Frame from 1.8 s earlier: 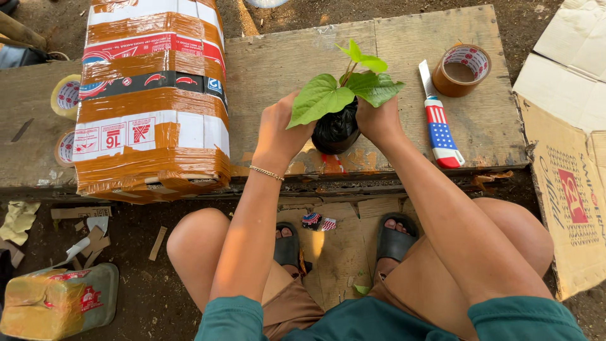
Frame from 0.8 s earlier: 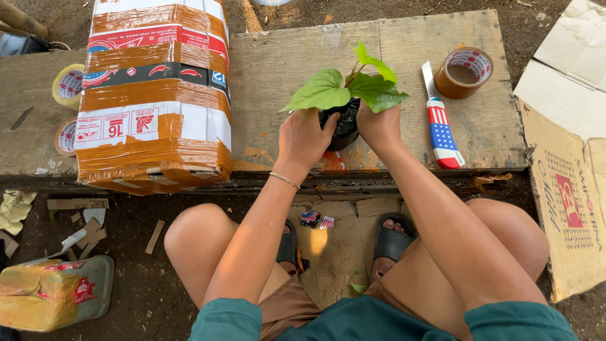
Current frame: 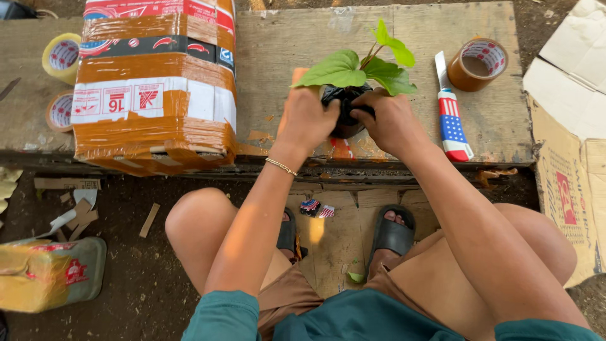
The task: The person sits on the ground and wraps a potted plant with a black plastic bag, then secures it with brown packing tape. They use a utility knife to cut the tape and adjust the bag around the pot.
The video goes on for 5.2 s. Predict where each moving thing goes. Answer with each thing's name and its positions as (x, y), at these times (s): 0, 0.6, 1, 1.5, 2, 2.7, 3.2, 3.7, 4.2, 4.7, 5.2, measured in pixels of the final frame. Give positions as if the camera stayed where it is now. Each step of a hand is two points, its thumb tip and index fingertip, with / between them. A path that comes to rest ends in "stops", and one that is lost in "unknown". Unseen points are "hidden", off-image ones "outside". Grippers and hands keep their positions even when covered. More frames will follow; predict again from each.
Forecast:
potted plant in black plastic bag: (347, 99) (345, 97) (350, 101) (343, 97) (345, 93) (344, 88) (342, 89) (347, 91) (345, 90) stops
left hand: (335, 101)/(327, 87) (340, 112)/(328, 106) (350, 100)/(344, 97) (333, 104)/(325, 102) (330, 131)/(318, 124) (347, 114)/(333, 87) (337, 106)/(336, 103) (335, 102)/(343, 103) (340, 107)/(340, 98) (350, 119)/(348, 109) (337, 101)/(340, 110)
right hand: (355, 113)/(355, 102) (352, 103)/(353, 99) (349, 120)/(350, 121) (357, 95)/(352, 109) (354, 96)/(350, 102) (359, 94)/(356, 96) (349, 100)/(349, 97) (363, 90)/(363, 95) (358, 86)/(361, 87) (351, 91)/(358, 94) (346, 105)/(342, 91)

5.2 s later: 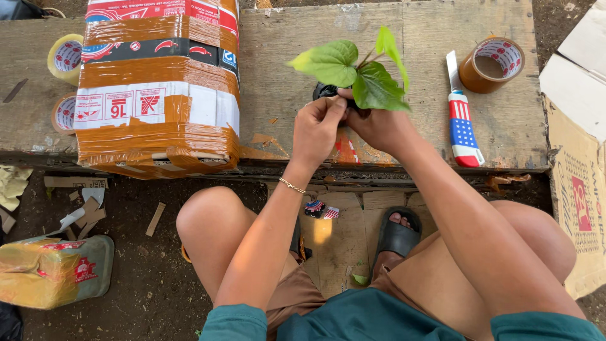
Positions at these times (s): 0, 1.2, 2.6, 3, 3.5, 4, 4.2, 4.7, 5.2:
left hand: (340, 104)/(343, 113) (346, 85)/(329, 80) (337, 91)/(327, 90) (340, 94)/(329, 81) (340, 94)/(340, 79) (338, 96)/(339, 89) (336, 98)/(334, 91) (333, 100)/(322, 94) (344, 105)/(336, 91)
right hand: (350, 108)/(346, 93) (357, 110)/(346, 99) (354, 94)/(350, 88) (356, 93)/(348, 89) (353, 93)/(352, 86) (360, 84)/(368, 72) (365, 74)/(372, 62) (365, 64)/(370, 50) (377, 67)/(367, 64)

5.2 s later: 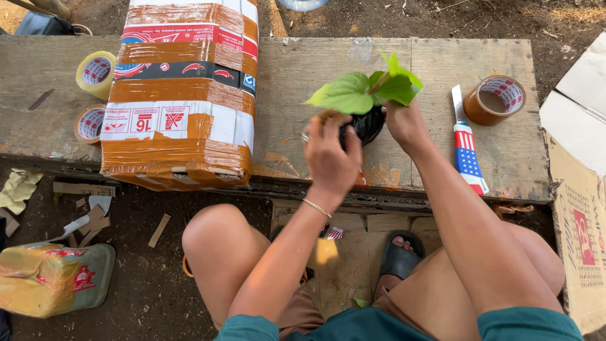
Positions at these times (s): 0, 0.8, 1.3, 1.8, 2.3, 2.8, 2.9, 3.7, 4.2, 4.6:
potted plant in black plastic bag: (364, 112) (367, 127) (368, 113) (367, 121) (362, 123) stops
brown packing tape roll: (494, 99) (494, 99) (494, 99) (487, 100) (485, 97) (368, 223) (365, 224) (362, 202) (371, 187) (366, 197)
left hand: (352, 131)/(346, 118) (368, 142)/(355, 113) (376, 149)/(335, 110) (374, 153)/(343, 121) (376, 215)/(362, 207) (373, 262)/(366, 239) (369, 263)/(360, 240) (357, 229)/(330, 184) (351, 209)/(336, 175) (356, 208)/(349, 189)
right hand: (384, 97)/(374, 94) (374, 107)/(376, 110) (462, 84)/(456, 68) (482, 104)/(494, 98) (504, 135)/(502, 116) (386, 266)/(370, 241) (385, 263)/(374, 244) (376, 240)/(383, 227) (382, 224)/(387, 212) (382, 231)/(378, 212)

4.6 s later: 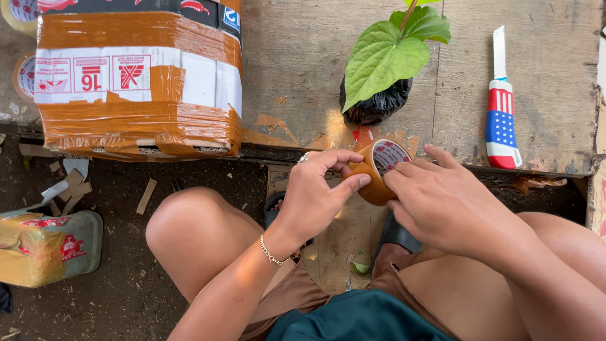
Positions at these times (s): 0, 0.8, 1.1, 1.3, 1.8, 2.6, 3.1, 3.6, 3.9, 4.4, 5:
brown packing tape roll: (381, 170) (384, 192) (378, 189) (402, 168) (450, 126) (468, 121) (459, 110) (455, 91) (447, 93) (439, 94) (435, 95)
left hand: (366, 182)/(358, 158) (349, 167)/(354, 158) (351, 160)/(356, 158) (331, 136)/(336, 137) (336, 107)/(325, 110) (341, 78)/(327, 88) (338, 76)/(329, 85) (346, 68)/(329, 76) (348, 67)/(328, 75) (347, 72)/(338, 79) (336, 59)/(334, 81)
right hand: (395, 208)/(391, 186) (412, 199)/(408, 197) (382, 188)/(384, 184) (397, 159)/(413, 166) (427, 105)/(446, 115) (420, 91)/(438, 87) (430, 79)/(451, 82) (424, 67)/(446, 71) (414, 74)/(438, 78) (403, 87)/(434, 94) (399, 84)/(428, 95)

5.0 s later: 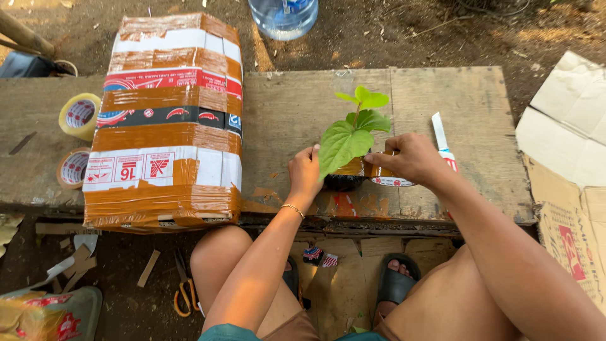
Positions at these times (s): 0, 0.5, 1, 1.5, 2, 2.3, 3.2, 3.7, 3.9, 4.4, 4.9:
brown packing tape roll: (391, 170) (390, 171) (334, 194) (345, 222) (339, 219) (341, 219) (354, 215) (361, 213) (359, 212) (355, 212) (353, 213)
American flag utility knife: (446, 154) (446, 154) (446, 154) (446, 154) (446, 154) (446, 154) (402, 206) (403, 197) (402, 194) (414, 197) (443, 178)
left hand: (317, 143)/(318, 158) (335, 163)/(330, 149) (345, 157)/(339, 131) (355, 164)/(340, 132) (335, 167)/(295, 159) (340, 200)/(320, 188) (355, 200)/(350, 190) (359, 197)/(354, 187) (356, 195)/(354, 187) (355, 196)/(354, 188) (350, 189)/(349, 193)
right hand: (367, 160)/(393, 167) (369, 153)/(387, 168) (328, 209)/(329, 189) (340, 200)/(336, 210) (341, 196)/(356, 220) (410, 187)/(434, 182) (454, 208)/(408, 178) (413, 195)/(369, 177) (403, 193)/(365, 173) (404, 202)/(401, 193) (451, 174)/(446, 166)

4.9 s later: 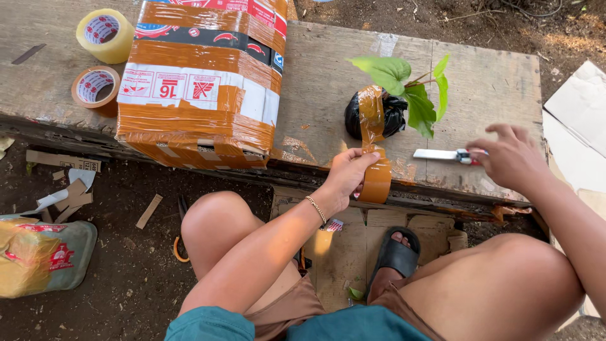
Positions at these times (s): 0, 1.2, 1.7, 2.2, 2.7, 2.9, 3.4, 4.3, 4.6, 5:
potted plant in black plastic bag: (383, 107) (381, 107) (381, 107) (378, 107) (389, 102) (413, 97) (399, 110) stops
brown packing tape roll: (374, 178) (368, 179) (353, 211) (356, 207) (350, 201) (355, 175) (374, 184) (391, 174) (403, 171) (405, 170)
American flag utility knife: (466, 156) (486, 158) stops
left hand: (376, 153)/(373, 158) (372, 153)/(370, 157) (373, 193)/(367, 197) (373, 188)/(366, 188) (360, 176)/(359, 177) (356, 165)/(358, 154) (367, 172)/(366, 162) (374, 162)/(371, 162) (371, 153)/(369, 155) (376, 166)/(386, 157)
right hand: (471, 155)/(467, 147) (359, 131)/(404, 76) (358, 139)/(393, 103) (358, 145)/(370, 123) (374, 128)/(395, 90) (391, 117)/(405, 101) (396, 129)/(419, 91) (404, 203)/(407, 174) (412, 203)/(421, 163) (443, 163)/(414, 165)

